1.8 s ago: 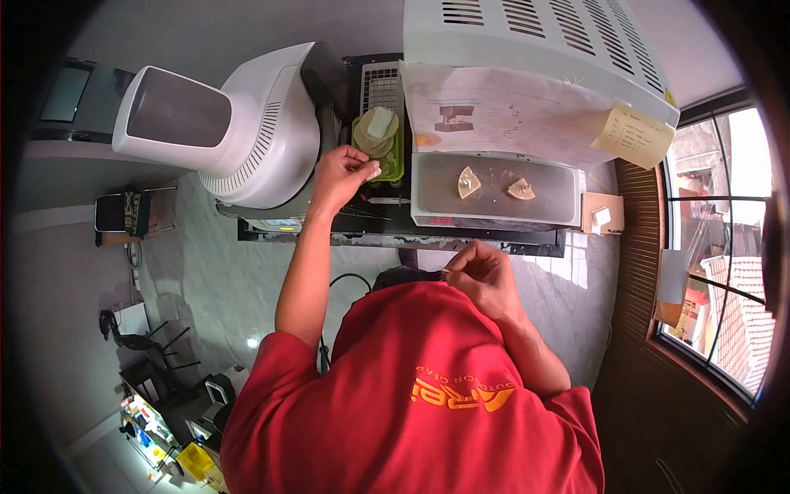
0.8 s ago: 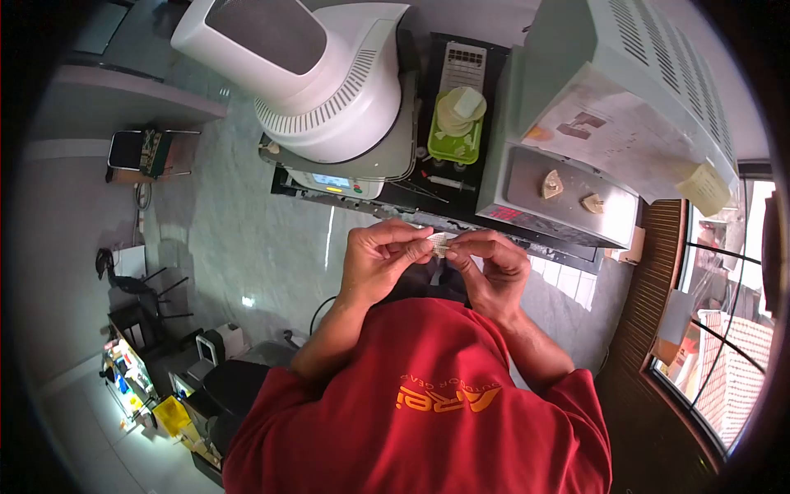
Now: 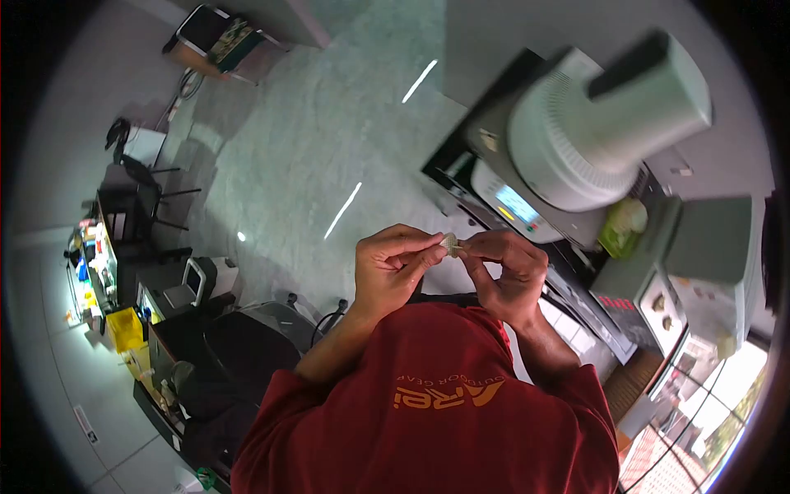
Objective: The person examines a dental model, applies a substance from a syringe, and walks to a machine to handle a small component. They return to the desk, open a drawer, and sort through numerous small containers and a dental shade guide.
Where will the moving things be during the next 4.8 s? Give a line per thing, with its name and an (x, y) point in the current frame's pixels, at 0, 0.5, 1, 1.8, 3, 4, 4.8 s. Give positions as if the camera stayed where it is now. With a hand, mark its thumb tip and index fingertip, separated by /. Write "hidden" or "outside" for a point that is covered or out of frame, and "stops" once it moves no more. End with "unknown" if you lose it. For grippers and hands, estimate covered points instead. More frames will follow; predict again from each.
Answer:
small plaster dental model: (449, 243) (235, 153) (158, 134) (112, 173) (111, 255) stops
left hand: (437, 250)/(440, 236) (231, 159)/(230, 153) (159, 136)/(158, 136) (112, 173)/(111, 173) (110, 252)/(110, 253) (105, 255)/(106, 264) (142, 272)/(146, 273)
right hand: (465, 254)/(468, 251) (235, 151)/(226, 133) (153, 127)/(152, 126) (110, 172)/(109, 173) (95, 236)/(94, 238) (95, 244)/(93, 240) (100, 228)/(100, 226)

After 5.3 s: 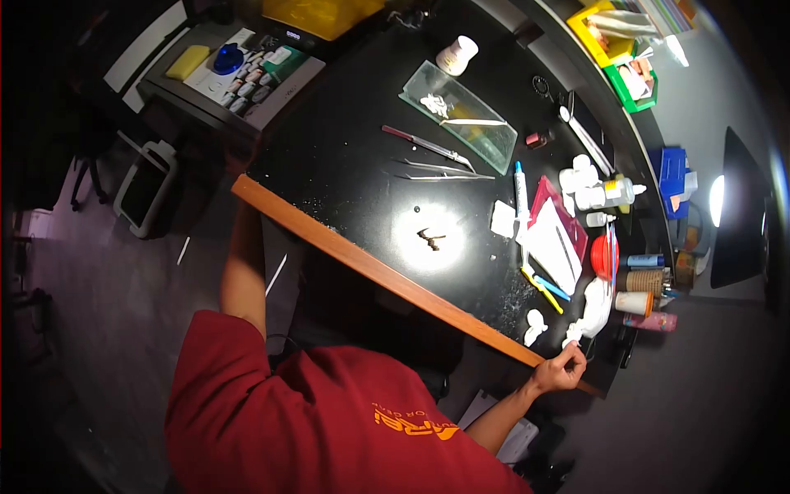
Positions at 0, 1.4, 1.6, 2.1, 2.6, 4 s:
gray trash bin lid: hidden hidden (127, 175) (134, 197) (130, 194) (99, 200)
left hand: (259, 141)/(233, 135) (155, 202)/(139, 187) (137, 185)/(127, 160) (135, 221)/(125, 223) (156, 202)/(136, 199) (227, 206)/(231, 201)

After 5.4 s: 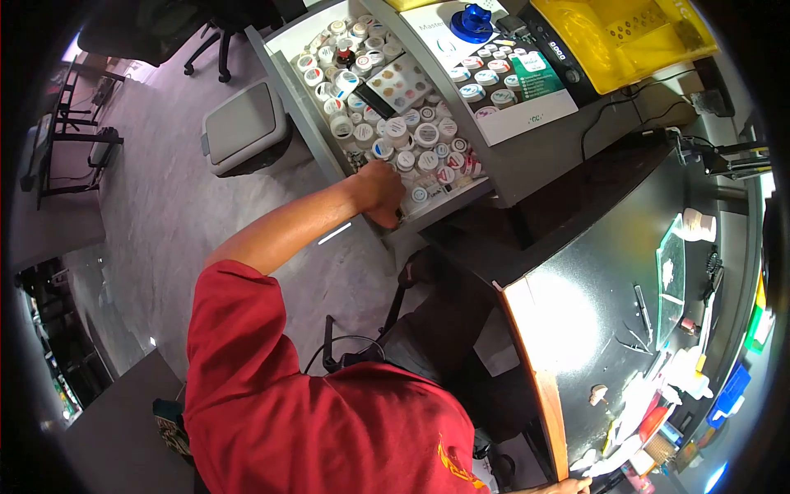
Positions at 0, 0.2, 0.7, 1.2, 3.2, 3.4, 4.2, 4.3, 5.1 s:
gray cabinet drawer: (377, 117) (368, 121) (342, 144) stops
left hand: (387, 223)/(379, 205) (382, 228)/(377, 205) (357, 184)/(354, 178) (374, 125)/(367, 70) unknown

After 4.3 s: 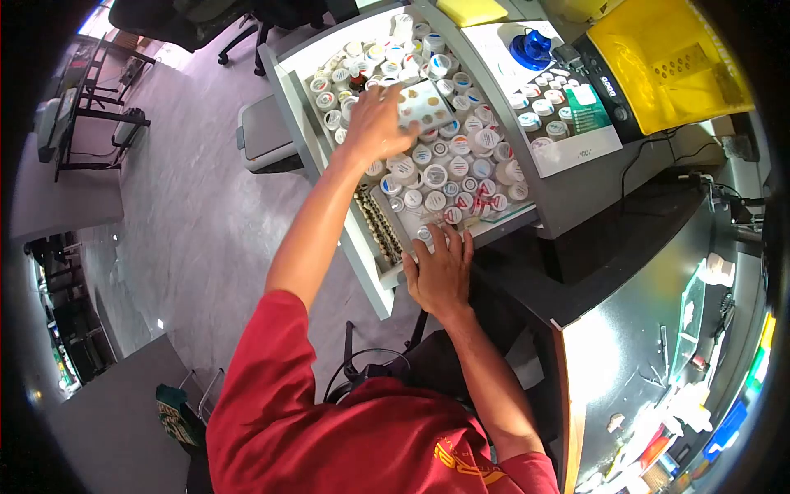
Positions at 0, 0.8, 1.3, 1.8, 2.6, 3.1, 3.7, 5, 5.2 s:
small white jar with gray-centered lid: (434, 175) (434, 175) (434, 175) (434, 175) (434, 175) (461, 198) (441, 190) hidden hidden
left hand: (412, 130)/(399, 89) (412, 145)/(411, 81) (415, 141)/(413, 87) (418, 119)/(412, 80) (416, 108)/(410, 80) (408, 108)/(409, 78) (395, 111)/(405, 81) (377, 106)/(397, 81) (377, 106)/(396, 80)
right hand: (406, 256)/(420, 243) (399, 269)/(410, 255) (395, 272)/(405, 259) (395, 273)/(405, 262) (419, 202)/(431, 178) (451, 204)/(470, 186) (439, 203)/(450, 186) (371, 256)/(372, 252) (367, 259)/(369, 251)

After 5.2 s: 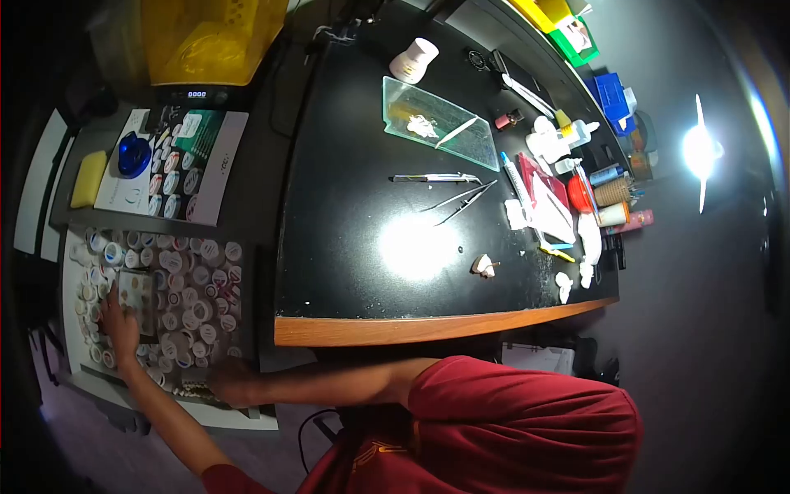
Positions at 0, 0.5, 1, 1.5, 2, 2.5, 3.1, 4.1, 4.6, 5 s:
tiny white jar: hidden hidden (92, 344) (78, 394) (86, 374) (95, 357) hidden hidden hidden hidden
left hand: (123, 311)/(112, 281) (122, 324)/(105, 304) (90, 347)/(87, 340) (76, 395)/(69, 386) (134, 366)/(121, 349) (111, 359)/(98, 357) (115, 365)/(96, 369) (162, 391)/(143, 379) (158, 389)/(146, 382) (155, 385)/(148, 378)

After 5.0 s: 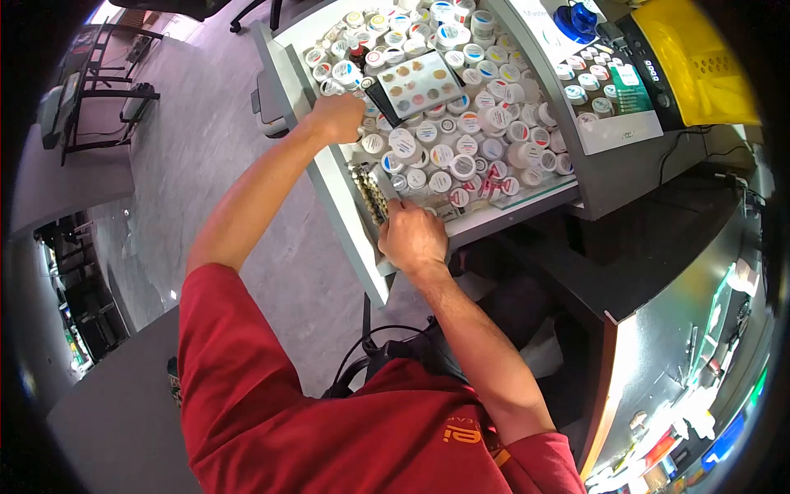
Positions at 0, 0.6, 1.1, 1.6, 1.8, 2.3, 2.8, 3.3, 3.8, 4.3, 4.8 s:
small white jar with gray-centered lid: (463, 167) (463, 167) (463, 167) (463, 167) (463, 167) (463, 167) (463, 167) (463, 167) (463, 167) (465, 170) (429, 165)
left hand: (347, 133)/(348, 121) (336, 128)/(341, 123) (350, 152)/(354, 146) (358, 146)/(368, 132) (383, 159)/(389, 120) (414, 168)/(409, 129) (409, 124)/(402, 126) (389, 118)/(397, 119) (398, 126)/(404, 115) (456, 182)/(474, 162) (430, 181)/(438, 155)
right hand: (392, 224)/(397, 214) (392, 222)/(400, 208) (396, 216)/(399, 203) (392, 221)/(395, 206) (386, 232)/(392, 229) (399, 302)/(410, 299) (493, 314)/(492, 309) stops

